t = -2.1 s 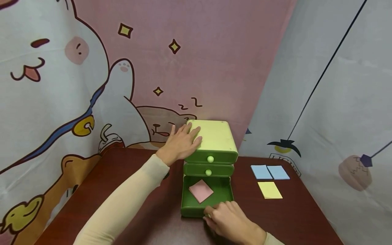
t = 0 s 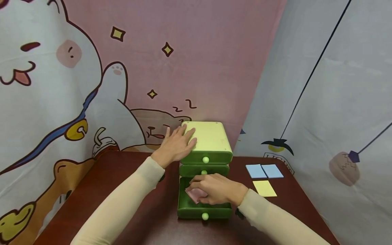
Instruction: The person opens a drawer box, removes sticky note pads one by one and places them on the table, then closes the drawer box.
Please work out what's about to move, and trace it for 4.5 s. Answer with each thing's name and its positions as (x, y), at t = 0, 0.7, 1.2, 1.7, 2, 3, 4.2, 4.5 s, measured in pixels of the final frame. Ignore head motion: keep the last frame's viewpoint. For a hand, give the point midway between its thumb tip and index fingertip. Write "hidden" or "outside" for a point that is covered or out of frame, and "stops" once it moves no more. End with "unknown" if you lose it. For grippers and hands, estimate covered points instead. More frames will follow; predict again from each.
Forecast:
right hand: (198, 196) (196, 200) (196, 200) (198, 201) (198, 202) (198, 204) (195, 196) (197, 200)

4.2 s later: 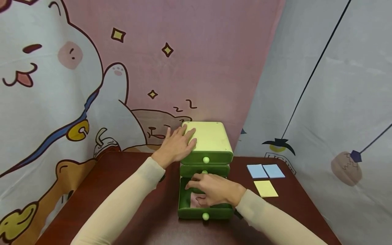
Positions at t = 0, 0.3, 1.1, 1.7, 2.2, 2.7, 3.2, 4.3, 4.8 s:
pink sticky note pad: (198, 200) (198, 201) (197, 201) (196, 199) (198, 196) (201, 196) (212, 195) (239, 183) (248, 179)
right hand: (195, 196) (197, 200) (200, 203) (198, 203) (199, 198) (202, 198) (212, 196) (241, 182) (252, 179)

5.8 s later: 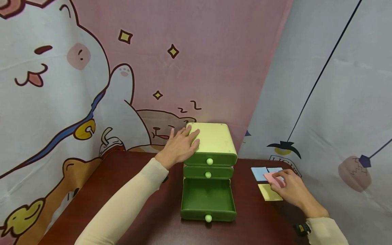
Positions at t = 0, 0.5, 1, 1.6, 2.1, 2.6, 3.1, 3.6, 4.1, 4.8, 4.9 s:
pink sticky note pad: (274, 180) (281, 184) (283, 187) (282, 188) (289, 191) stops
right hand: (277, 182) (285, 186) (289, 190) (289, 191) (286, 185) (277, 183) (262, 186) (252, 191) (240, 196) (224, 209) (222, 213)

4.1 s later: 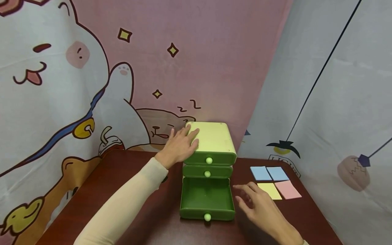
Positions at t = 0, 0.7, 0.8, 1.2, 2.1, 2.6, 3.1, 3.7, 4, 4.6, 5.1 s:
green drawer with round knob: (207, 201) (207, 201) (207, 201) (207, 201) (207, 202) (207, 202) (207, 200) (208, 195) (208, 192) (207, 188) (207, 187)
right hand: (239, 195) (223, 208) (221, 212) (215, 219) (209, 222) (209, 220) (210, 216) (212, 210) (211, 206) (210, 200) (210, 197)

